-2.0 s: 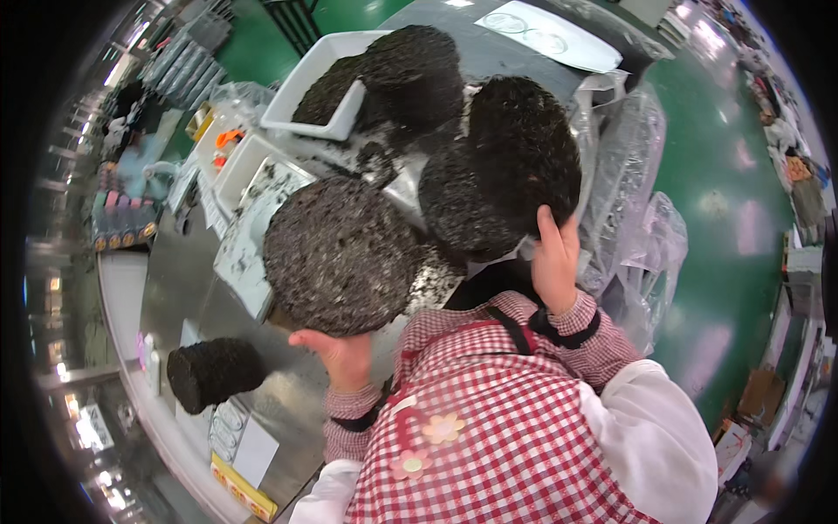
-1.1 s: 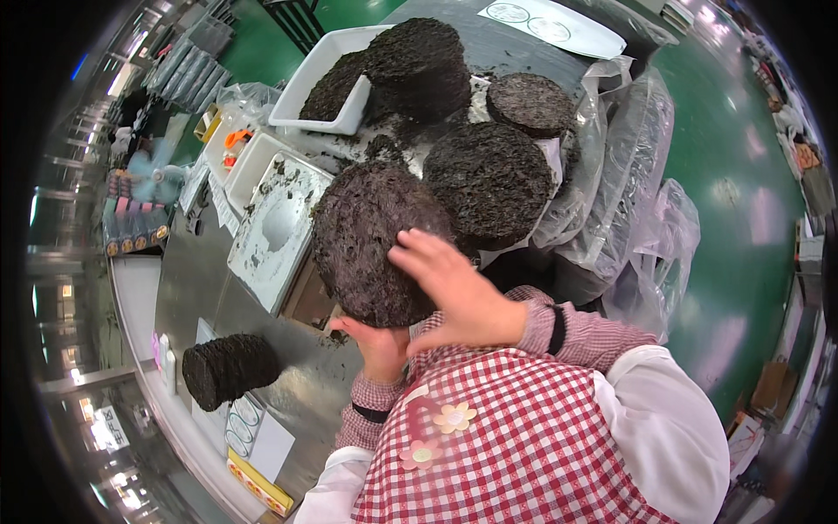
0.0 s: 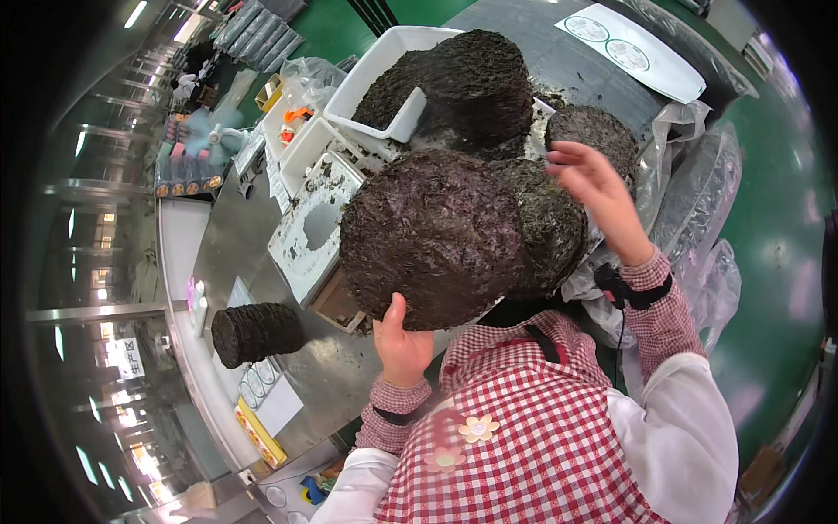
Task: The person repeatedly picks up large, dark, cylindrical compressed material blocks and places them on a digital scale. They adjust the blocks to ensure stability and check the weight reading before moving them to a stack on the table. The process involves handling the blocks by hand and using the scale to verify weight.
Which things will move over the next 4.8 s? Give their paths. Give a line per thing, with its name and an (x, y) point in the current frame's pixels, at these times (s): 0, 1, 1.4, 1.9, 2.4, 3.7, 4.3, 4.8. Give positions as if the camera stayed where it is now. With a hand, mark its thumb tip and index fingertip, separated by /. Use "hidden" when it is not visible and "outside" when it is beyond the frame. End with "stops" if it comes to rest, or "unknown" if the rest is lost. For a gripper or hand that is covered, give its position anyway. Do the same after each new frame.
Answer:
short stack of dark seaweed discs: (432, 240) (485, 240) (498, 228) (528, 227) (531, 224) hidden hidden hidden
short stack of dark seaweed discs: (593, 141) (593, 141) (593, 141) (593, 141) (595, 147) (363, 250) (379, 285) (382, 276)
dark round seaweed disc: hidden hidden hidden hidden hidden (506, 226) (479, 261) hidden
left hand: (404, 301)/(402, 273) (462, 249)/(459, 236) (320, 208)/(331, 203) (269, 154)/(271, 158) (276, 164)/(253, 135) (305, 305)/(341, 263) (324, 354)/(372, 284) (319, 323)/(364, 279)
right hand: (564, 172)/(557, 148) (519, 280)/(497, 232) (535, 263)/(534, 220) (559, 266)/(583, 218) (627, 160)/(627, 173) (567, 261)/(568, 227) (400, 368)/(392, 312) (531, 267)/(575, 239)

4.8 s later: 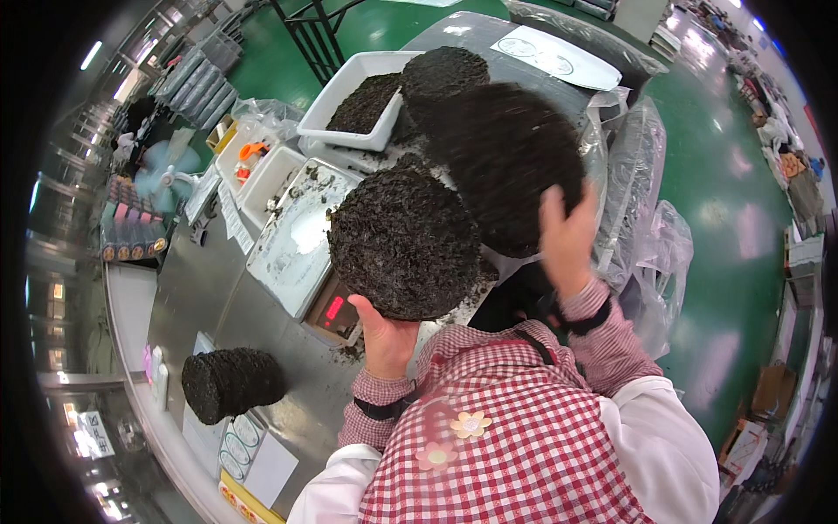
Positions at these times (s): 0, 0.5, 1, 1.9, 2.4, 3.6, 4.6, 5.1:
tall stack of dark seaweed discs: (521, 193) (521, 193) (521, 193) (521, 200) (479, 232) (495, 176) (485, 177) (261, 229)
short stack of dark seaweed discs: (403, 244) (410, 241) (403, 242) (480, 161) hidden hidden hidden hidden
dark round seaweed disc: (508, 165) (533, 178) hidden hidden hidden hidden hidden hidden
left hand: (349, 294)/(384, 251) (360, 334)/(391, 254) (337, 318)/(375, 245) (525, 260)/(477, 165) (448, 226)/(436, 203) (437, 184)/(438, 187) (487, 219)/(425, 189) (231, 256)/(211, 230)
right hand: (548, 191)/(572, 166) (447, 333)/(440, 248) (497, 231)/(535, 169) (579, 184)/(566, 196) (548, 190)/(518, 199) (565, 146)/(550, 143) (521, 192)/(533, 150) (316, 205)/(299, 222)

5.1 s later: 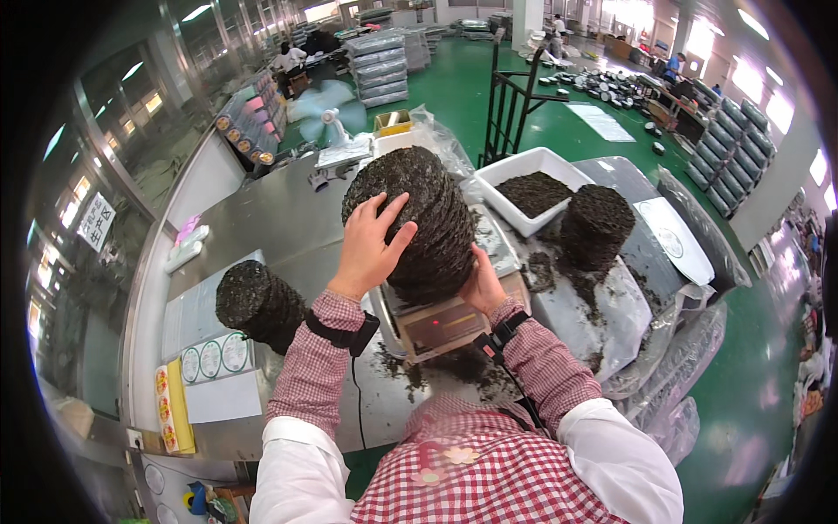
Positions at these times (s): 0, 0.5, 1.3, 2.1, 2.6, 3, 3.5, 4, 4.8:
tall stack of dark seaweed discs: (416, 225) (403, 228) (406, 228) (404, 222) (401, 239) stops
short stack of dark seaweed discs: hidden hidden hidden hidden hidden hidden hidden (600, 205) (544, 310)
left hand: (413, 227)/(405, 195) (329, 239)/(345, 245) (358, 232)/(362, 224) (346, 241)/(358, 240) (294, 297)/(318, 291) (309, 219)/(336, 228) (321, 241)/(312, 238) (514, 323)/(502, 292) (526, 308)/(523, 310)
right hand: (472, 242)/(445, 244) (469, 208)/(458, 221) (441, 205)/(453, 204) (395, 150)/(386, 161) (408, 118)/(392, 141) (457, 157)/(451, 175) (537, 173)/(536, 173) (604, 221)/(628, 224) (595, 334)/(605, 319)

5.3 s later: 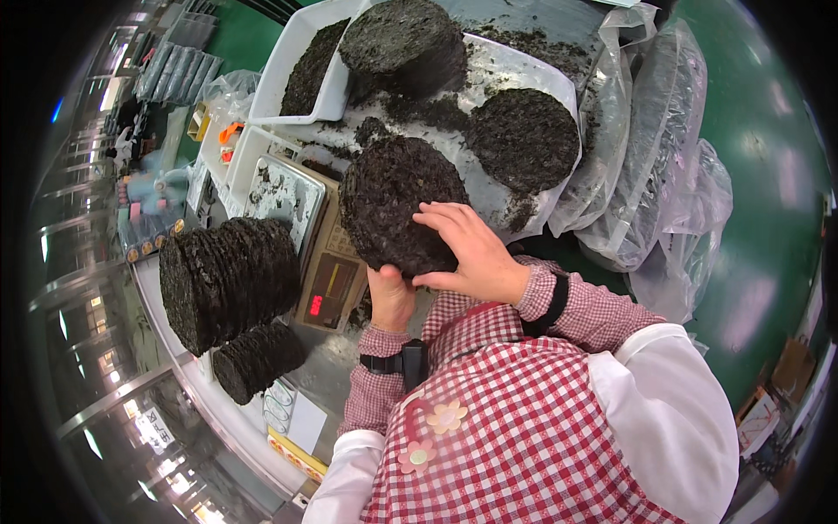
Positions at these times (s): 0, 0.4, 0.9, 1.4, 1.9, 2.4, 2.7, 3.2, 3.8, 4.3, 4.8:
short stack of dark seaweed discs: (405, 206) (396, 206) (399, 204) (409, 205) (401, 204) (406, 209) (473, 189) (530, 151) (491, 149) (440, 129) (153, 293)
left hand: (382, 269)/(390, 225) (357, 261)/(375, 219) (347, 246)/(377, 213) (374, 265)/(390, 212) (365, 258)/(385, 210) (369, 232)/(386, 213) (387, 210)/(421, 190) (496, 169)/(472, 165) (466, 196)/(410, 121) (418, 189)/(334, 154) (144, 334)/(155, 323)
right hand: (424, 279)/(422, 213) (530, 161)/(571, 128) (525, 161)/(558, 130) (440, 271)/(428, 205) (463, 250)/(476, 176) (559, 171)/(571, 131) (512, 222)/(511, 189) (568, 134)/(593, 110) (546, 178)/(539, 98) (517, 122)/(498, 65) (129, 253)/(144, 247)

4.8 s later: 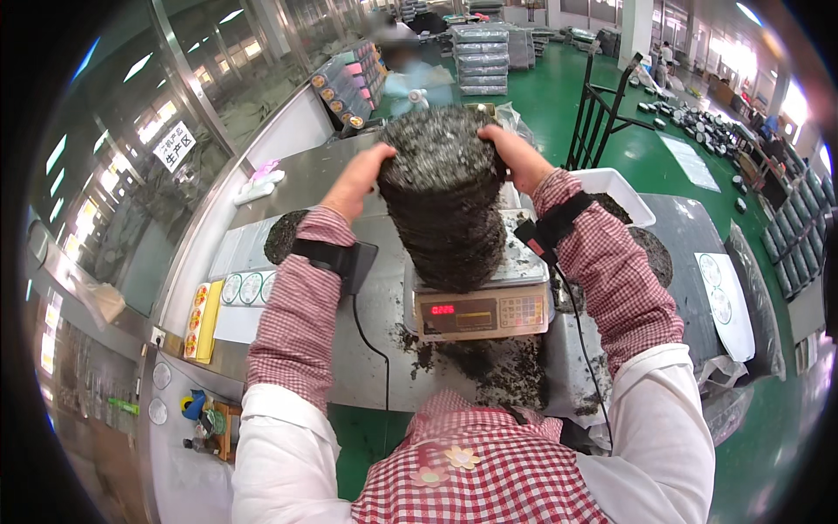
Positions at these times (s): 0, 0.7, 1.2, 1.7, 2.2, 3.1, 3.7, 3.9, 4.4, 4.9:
tall stack of dark seaweed discs: (446, 220) (446, 220) (446, 220) (446, 220) (446, 220) (446, 220) (446, 220) (449, 202) (424, 214) (368, 265)
left hand: (396, 146)/(398, 155) (288, 150)/(278, 133) (311, 156)/(310, 147) (317, 156)/(328, 152) (352, 166)/(363, 158) (314, 207)/(337, 193) (386, 237)/(399, 253) (397, 245)/(406, 261) (391, 266)/(411, 256) (351, 302)/(370, 297)
right hand: (484, 128)/(478, 138) (615, 122)/(613, 146) (582, 118)/(582, 145) (573, 117)/(572, 142) (528, 122)/(528, 135) (550, 275)/(541, 269) (508, 106)/(495, 108) (483, 127)/(488, 113) (434, 189)/(445, 157) (364, 262)/(367, 237)

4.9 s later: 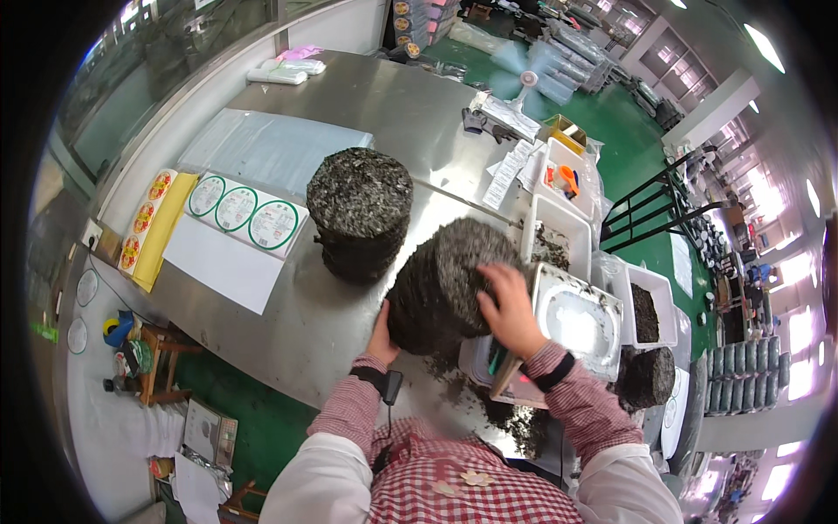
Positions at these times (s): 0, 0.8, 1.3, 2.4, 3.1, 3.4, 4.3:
tall stack of dark seaweed discs: (453, 286) (445, 238) (463, 256) stops
thick stack of dark seaweed discs: (646, 377) (646, 377) (651, 368) (632, 388) (593, 408) (586, 407) (577, 407)
left hand: (385, 301)/(406, 298) (400, 277)/(420, 275) (392, 349)/(395, 355) (642, 411)/(633, 378) (600, 429)/(594, 380) (591, 433)/(596, 384) (589, 431)/(583, 384)
right hand: (477, 300)/(488, 265) (427, 284)/(456, 231) (656, 365)/(671, 371) (630, 431)/(645, 423) (606, 444)/(617, 432) (609, 425)/(612, 421) (652, 395)/(648, 393)

